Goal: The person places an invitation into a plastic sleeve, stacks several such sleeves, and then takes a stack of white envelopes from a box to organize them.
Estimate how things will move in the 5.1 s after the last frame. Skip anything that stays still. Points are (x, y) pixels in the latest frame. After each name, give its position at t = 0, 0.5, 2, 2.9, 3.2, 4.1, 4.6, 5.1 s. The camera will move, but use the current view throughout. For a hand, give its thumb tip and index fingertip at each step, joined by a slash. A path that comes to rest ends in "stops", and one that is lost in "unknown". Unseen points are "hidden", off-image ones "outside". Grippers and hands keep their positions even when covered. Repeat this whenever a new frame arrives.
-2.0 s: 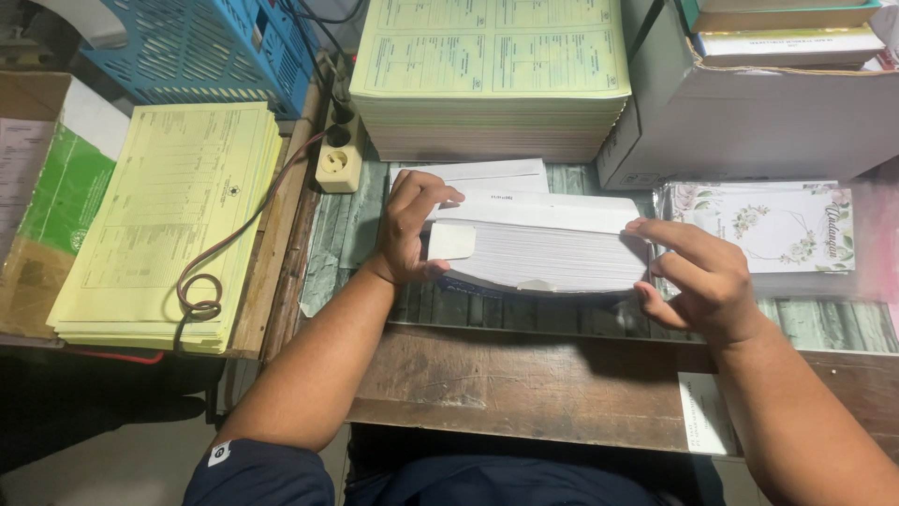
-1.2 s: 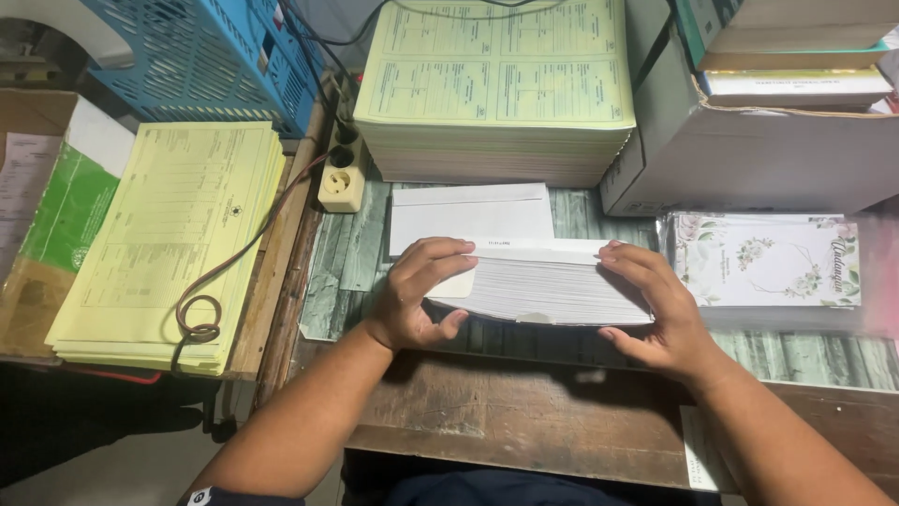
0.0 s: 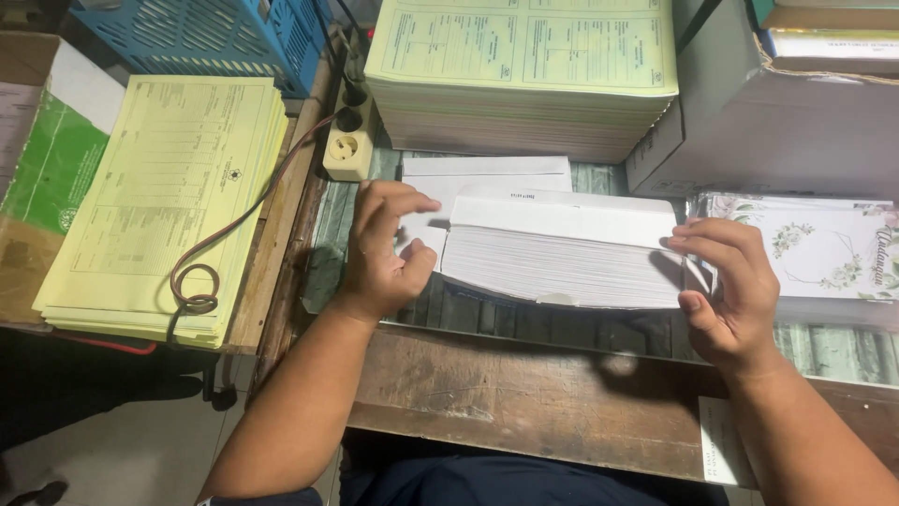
Paperline box of white envelopes: (559, 259) (564, 253) (566, 254) (568, 277) (566, 285) (565, 287) (567, 280) (566, 267)
left hand: (416, 245)/(433, 213) (432, 228)/(440, 190) (529, 321)/(512, 232) (495, 330)/(515, 266) (494, 280)/(508, 292) (497, 289)/(513, 310) (525, 327)/(543, 255) (529, 333)/(533, 243)
right hand: (687, 293)/(675, 245) (715, 265)/(711, 227) (620, 315)/(635, 248) (615, 318)/(621, 278) (615, 345)/(619, 291) (645, 361)/(612, 326) (645, 355)/(613, 320) (607, 317)/(606, 263)

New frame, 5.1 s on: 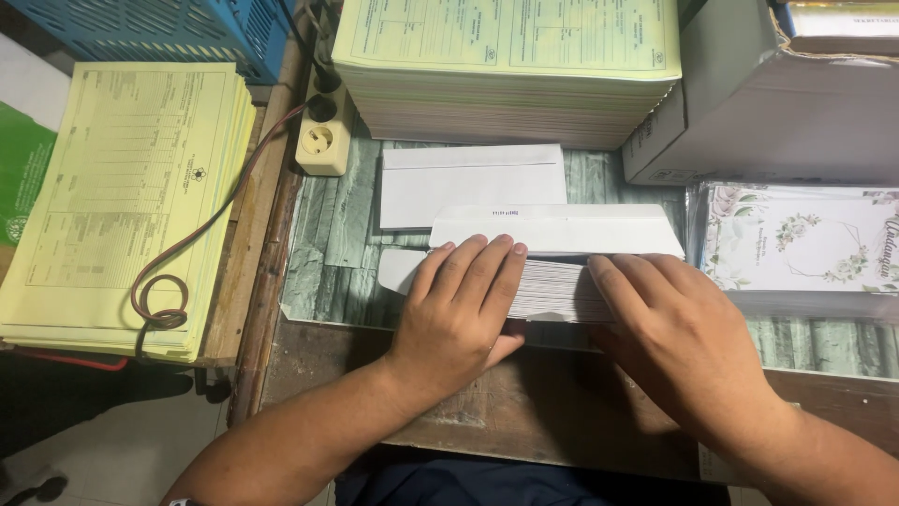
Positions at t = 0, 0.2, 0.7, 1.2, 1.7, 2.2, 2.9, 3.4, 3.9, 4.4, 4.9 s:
Paperline box of white envelopes: (556, 273) (554, 266) (554, 266) (554, 265) (554, 266) (555, 266) (555, 295) (554, 299) (552, 317) (541, 329) (541, 328)
left hand: (518, 340)/(519, 250) (519, 330)/(516, 251) (523, 341)/(512, 258) (524, 339)/(516, 249) (523, 338)/(515, 252) (523, 341)/(512, 259) (481, 312)/(513, 291) (474, 318)/(505, 312) (465, 343)/(496, 341) (497, 401)/(499, 344) (503, 405)/(497, 344)
right hand: (600, 325)/(599, 270) (602, 323)/(615, 254) (611, 326)/(613, 251) (615, 329)/(611, 253) (611, 332)/(610, 256) (608, 328)/(604, 257) (625, 339)/(601, 309) (635, 350)/(605, 330) (640, 361)/(616, 352) (610, 391)/(594, 354) (609, 375)/(591, 352)

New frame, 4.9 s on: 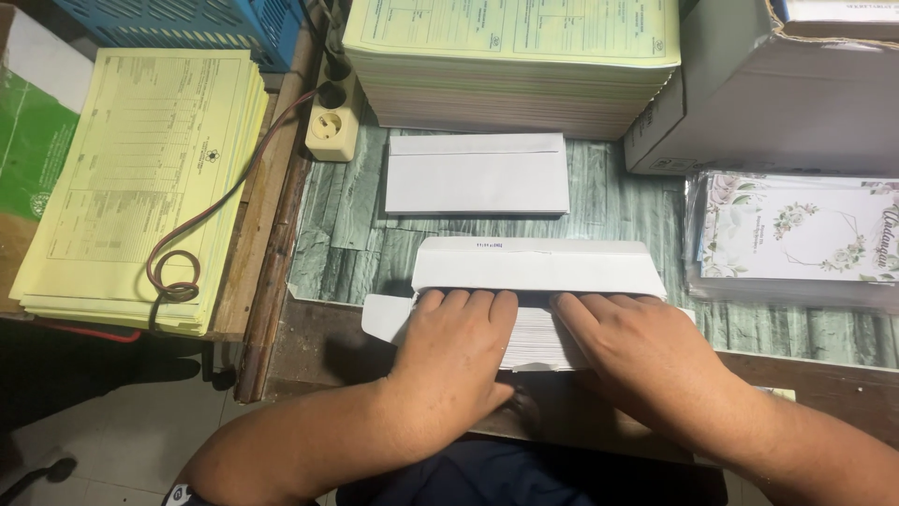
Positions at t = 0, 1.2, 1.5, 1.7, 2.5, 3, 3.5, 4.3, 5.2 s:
Paperline box of white envelopes: (538, 311) (541, 313) (535, 318) (536, 319) (537, 319) (535, 333) stops
left hand: (500, 383)/(494, 323) (494, 366)/(478, 322) (357, 365)/(358, 320) (373, 391)/(358, 322) (422, 333)/(380, 261) (450, 369)/(436, 336) (507, 376)/(516, 374) (516, 383)/(513, 380) (520, 380)/(520, 360)
right hand: (602, 355)/(585, 332) (637, 375)/(645, 313) (772, 361)/(768, 310) (710, 390)/(707, 333) (648, 331)/(675, 265) (634, 364)/(632, 342) (625, 365)/(629, 343) (621, 363)/(629, 344) (608, 363)/(625, 346)

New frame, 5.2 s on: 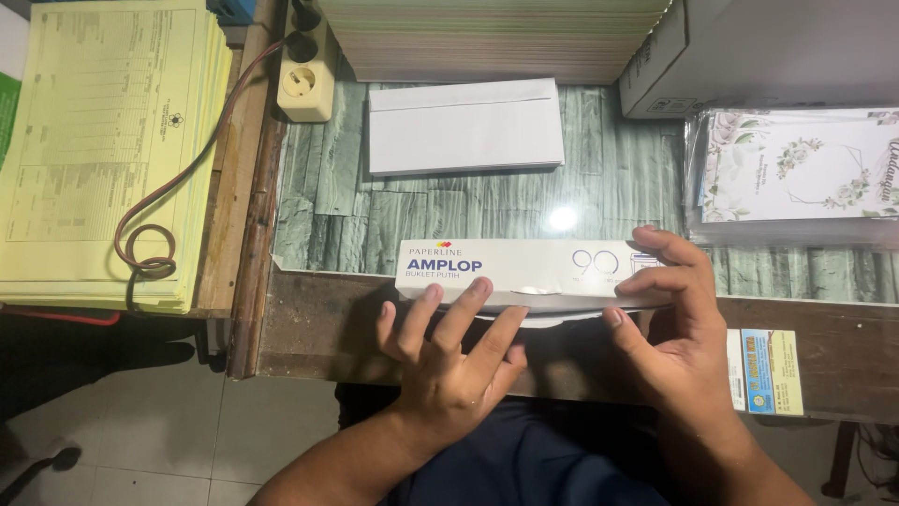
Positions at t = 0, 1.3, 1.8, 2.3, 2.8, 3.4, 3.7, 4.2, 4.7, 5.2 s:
Paperline box of white envelopes: (531, 280) (532, 280) (532, 280) (539, 281) (528, 307) (522, 301) (531, 293) (512, 296) stops
left hand: (520, 334)/(520, 314) (480, 319)/(467, 307) (441, 303)/(396, 248) (475, 320)/(420, 227) (468, 285)/(431, 193) (510, 251)/(520, 208) (525, 297)/(529, 244) (499, 308)/(494, 261) (485, 298)/(491, 257) (492, 298)/(495, 259)
right hand: (612, 310)/(629, 292) (620, 313)/(621, 297) (630, 307)/(634, 281) (613, 329)/(641, 215) (605, 337)/(608, 257) (571, 384)/(569, 262) (553, 432)/(566, 277) (578, 332)/(536, 267) (536, 306)/(515, 266) (552, 285)/(520, 273)

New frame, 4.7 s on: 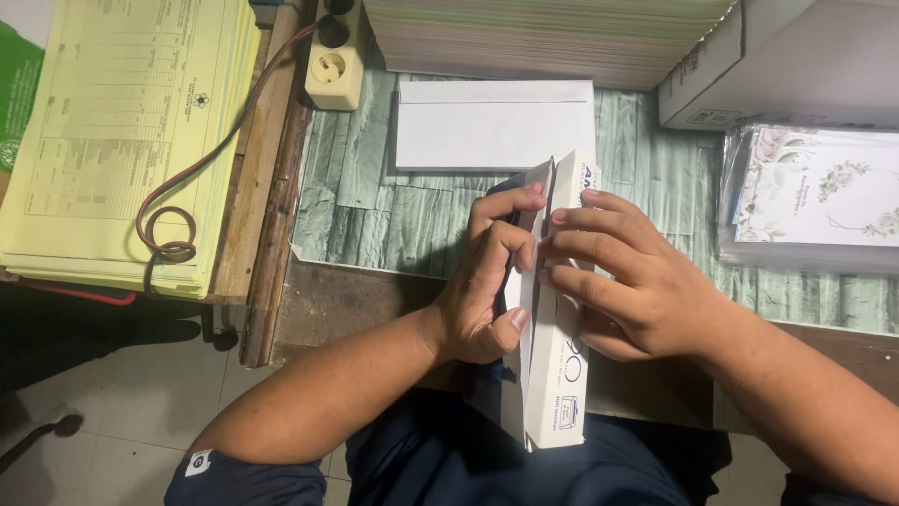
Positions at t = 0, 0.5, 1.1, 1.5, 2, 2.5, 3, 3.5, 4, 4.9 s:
left hand: (521, 308)/(527, 266) (530, 310)/(532, 268) (537, 312)/(537, 266) (536, 312)/(535, 264) (535, 311)/(532, 256) (535, 311)/(537, 249) (541, 310)/(549, 246) (542, 310)/(548, 241) stops
right hand: (570, 319)/(549, 275) (587, 298)/(553, 282) (580, 302)/(545, 275) (578, 316)/(548, 278) (580, 305)/(547, 277) (584, 303)/(551, 278) (585, 305)/(552, 278) (573, 311)/(555, 281) (567, 314)/(553, 278) (555, 347)/(537, 300)

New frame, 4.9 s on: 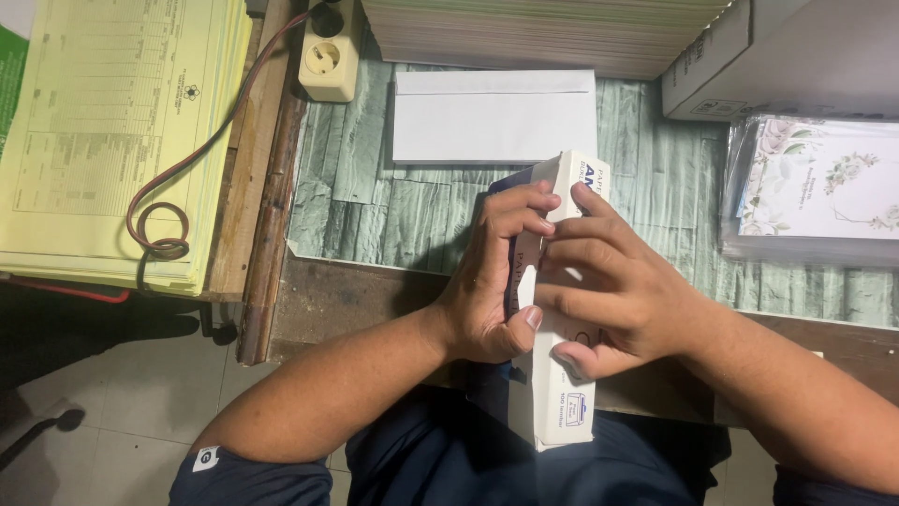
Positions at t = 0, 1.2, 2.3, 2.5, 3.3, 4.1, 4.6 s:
left hand: (539, 309)/(546, 233) (535, 294)/(539, 228) (532, 291)/(539, 229) (531, 291)/(539, 228) (533, 291)/(541, 231) (539, 319)/(573, 204) (527, 334)/(558, 215)
right hand: (555, 347)/(536, 298) (557, 381)/(550, 327) (564, 381)/(557, 318) (565, 381)/(558, 318) (565, 381)/(556, 319) (563, 366)/(547, 320) (560, 366)/(537, 328)

